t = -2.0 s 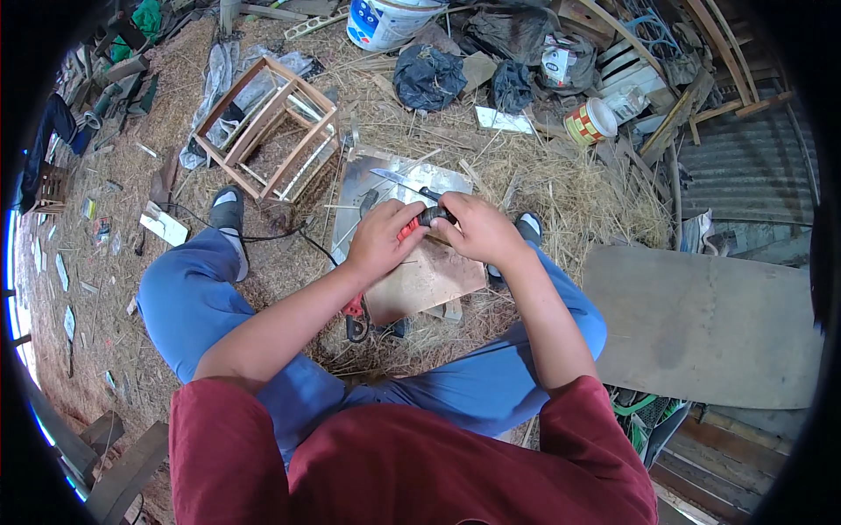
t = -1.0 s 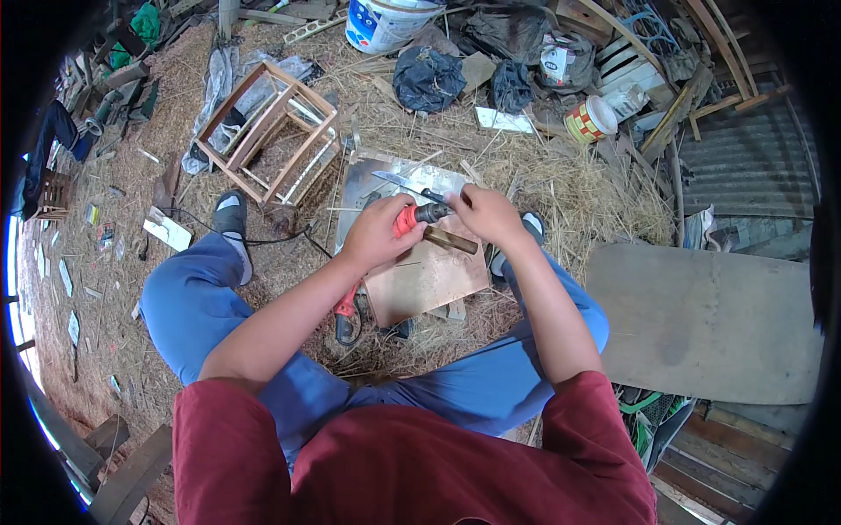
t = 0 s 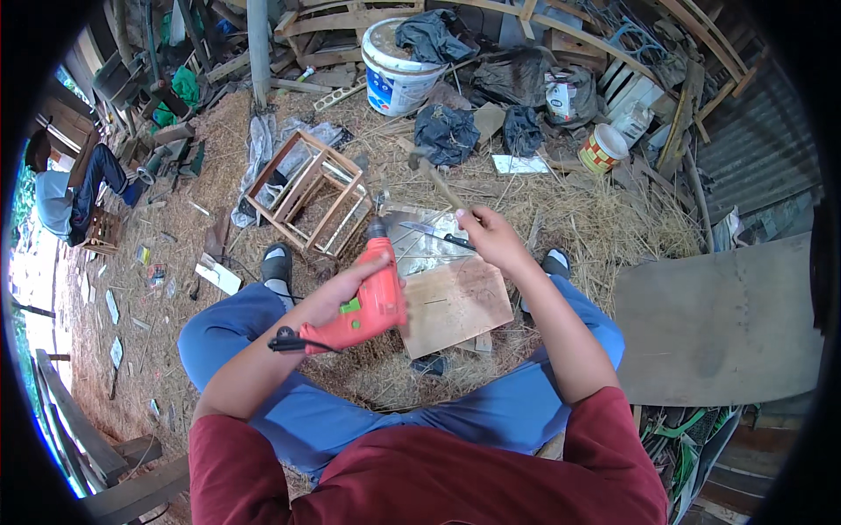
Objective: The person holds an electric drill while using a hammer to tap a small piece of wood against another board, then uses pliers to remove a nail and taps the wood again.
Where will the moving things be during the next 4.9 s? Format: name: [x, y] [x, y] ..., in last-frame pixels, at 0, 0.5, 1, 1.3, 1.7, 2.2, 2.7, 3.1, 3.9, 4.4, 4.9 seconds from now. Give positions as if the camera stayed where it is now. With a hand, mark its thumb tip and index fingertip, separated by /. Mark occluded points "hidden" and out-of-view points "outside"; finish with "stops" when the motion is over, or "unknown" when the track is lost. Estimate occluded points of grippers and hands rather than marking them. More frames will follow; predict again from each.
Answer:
red electric drill: [374, 295] [343, 275] [335, 290] [335, 295] [329, 299] [329, 297] [328, 283] [326, 277] [330, 264] stops
wooden-handled claw hammer: [440, 185] [435, 200] [415, 252] [408, 252] [403, 253] [432, 252] [423, 240] [455, 232] [427, 243] [430, 232] [449, 239]
left hand: [385, 258]/[393, 262] [371, 289]/[371, 240] [353, 306]/[366, 257] [351, 307]/[369, 262] [350, 306]/[372, 267] [352, 305]/[374, 268] [352, 291]/[374, 256] [354, 286]/[375, 252] [347, 279]/[377, 245] stops
right hand: [456, 222]/[460, 223] [461, 232]/[463, 239] [445, 265]/[459, 274] [442, 268]/[458, 277] [448, 264]/[464, 276] [458, 264]/[467, 277] [456, 259]/[469, 269] stops

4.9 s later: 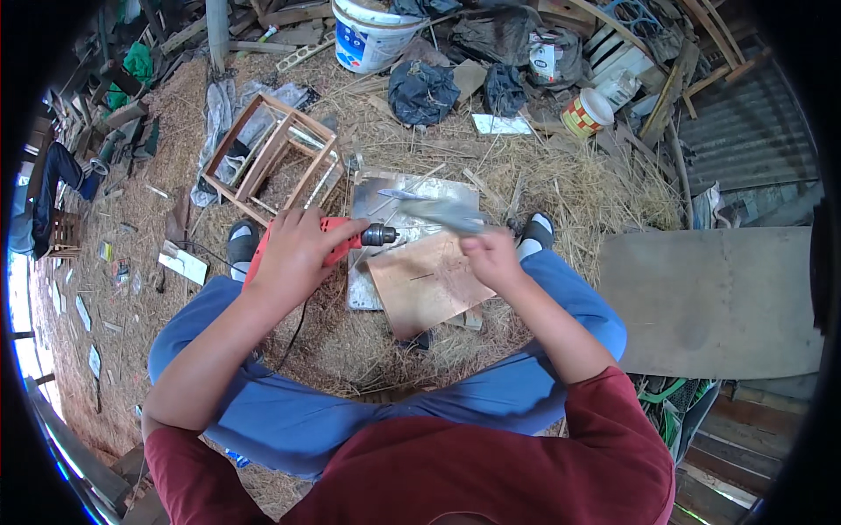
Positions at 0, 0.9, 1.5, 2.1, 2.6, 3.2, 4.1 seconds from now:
red electric drill: [305, 245] [311, 252] [298, 241] [303, 224] [305, 217] [304, 216] [308, 229]
wooden-handled claw hammer: [453, 222] [424, 217] [409, 219] [464, 209] [415, 203] [463, 197] [431, 195]
left hand: [326, 262]/[361, 224] [331, 264]/[364, 231] [328, 251]/[359, 218] [328, 231]/[363, 199] [334, 232]/[368, 197] [330, 231]/[363, 196] [331, 238]/[367, 207]
right hand: [454, 232]/[456, 242] [440, 237]/[447, 250] [437, 237]/[452, 245] [457, 224]/[459, 235] [451, 219]/[463, 229] [460, 210]/[458, 225] [448, 217]/[456, 234]

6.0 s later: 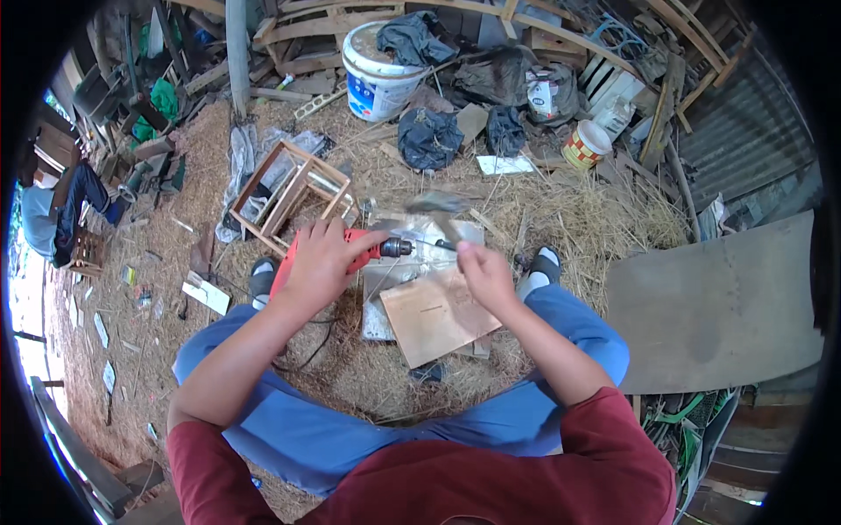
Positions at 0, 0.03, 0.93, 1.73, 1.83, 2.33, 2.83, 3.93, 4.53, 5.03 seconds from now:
red electric drill: [327, 252] [325, 252] [324, 261] [324, 259] [321, 252] [335, 259] [348, 253] [324, 247] stops
wooden-handled claw hammer: [445, 224] [456, 225] [423, 242] [427, 244] [456, 216] [439, 226] [463, 217] [432, 231] [432, 231] [479, 214]
left hand: [352, 267]/[379, 239] [352, 266]/[379, 237] [354, 266]/[380, 244] [345, 264]/[375, 238] [345, 262]/[374, 236] [354, 267]/[370, 225] [364, 262]/[376, 219] [348, 254]/[377, 228] stops
right hand: [450, 255]/[457, 269] [455, 254]/[459, 267] [448, 256]/[458, 269] [447, 259]/[457, 274] [460, 245]/[459, 265] [455, 244]/[457, 261] [469, 235]/[467, 257] [454, 247]/[466, 265] [459, 244]/[469, 260] [477, 238]/[478, 256]

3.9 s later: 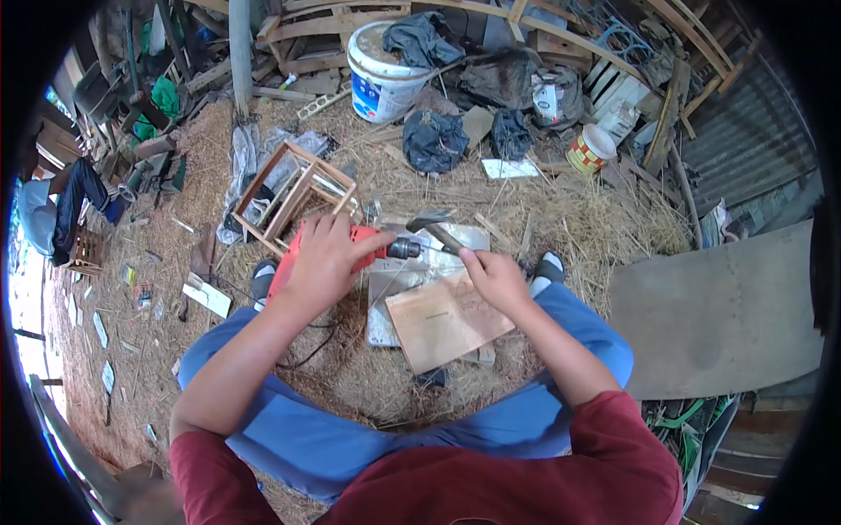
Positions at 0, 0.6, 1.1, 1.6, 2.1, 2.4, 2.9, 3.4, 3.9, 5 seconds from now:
red electric drill: [331, 249] [330, 242] [330, 248] [333, 247] [328, 248] [328, 242] [359, 250] [368, 238] [379, 218] [297, 139]
wooden-handled claw hammer: [442, 235] [442, 235] [490, 220] [444, 247] [474, 221] [439, 256] [451, 218] [436, 214] [451, 196] [447, 172]
left hand: [356, 257]/[387, 231] [361, 257]/[391, 232] [361, 258]/[391, 233] [365, 254]/[396, 238] [363, 253]/[392, 236] [366, 254]/[394, 234] [381, 260]/[383, 229] [390, 255]/[387, 221] [371, 244]/[374, 267] [265, 112]/[303, 117]
right hand: [464, 252]/[474, 270] [469, 250]/[478, 266] [489, 245]/[488, 262] [472, 259]/[476, 273] [483, 247]/[487, 267] [464, 263]/[476, 280] [435, 252]/[440, 262] [418, 247]/[431, 263] [433, 222]/[440, 243] [447, 210]/[428, 234]

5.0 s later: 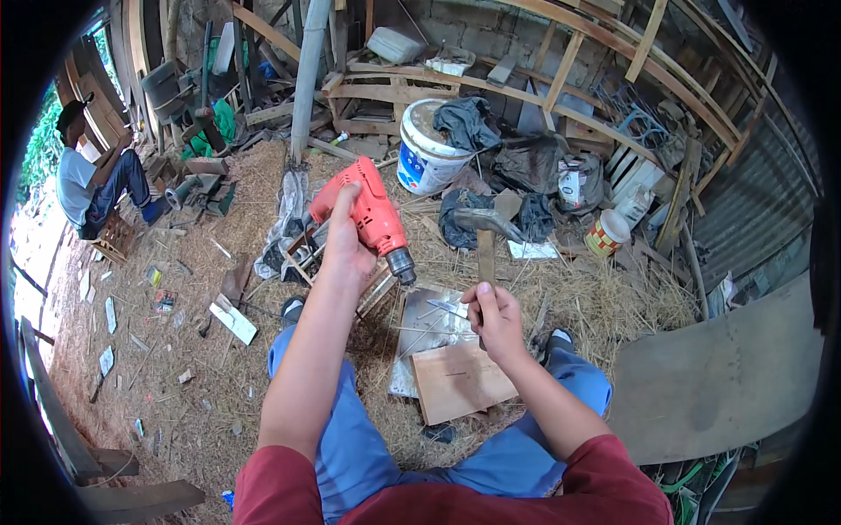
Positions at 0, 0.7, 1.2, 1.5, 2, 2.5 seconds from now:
red electric drill: [367, 203] [359, 210] [351, 203] stops
wooden-handled claw hammer: [485, 249] [463, 260] [467, 279] [487, 281] [441, 267] [481, 274]
left hand: [346, 175]/[373, 185] [309, 206]/[360, 189] [298, 210]/[353, 183] [303, 206]/[356, 182] stops
right hand: [482, 280]/[464, 299] [466, 289]/[456, 303] [456, 301]/[453, 303] [461, 302]/[459, 304] [457, 297]/[456, 305] [468, 298]/[465, 312]

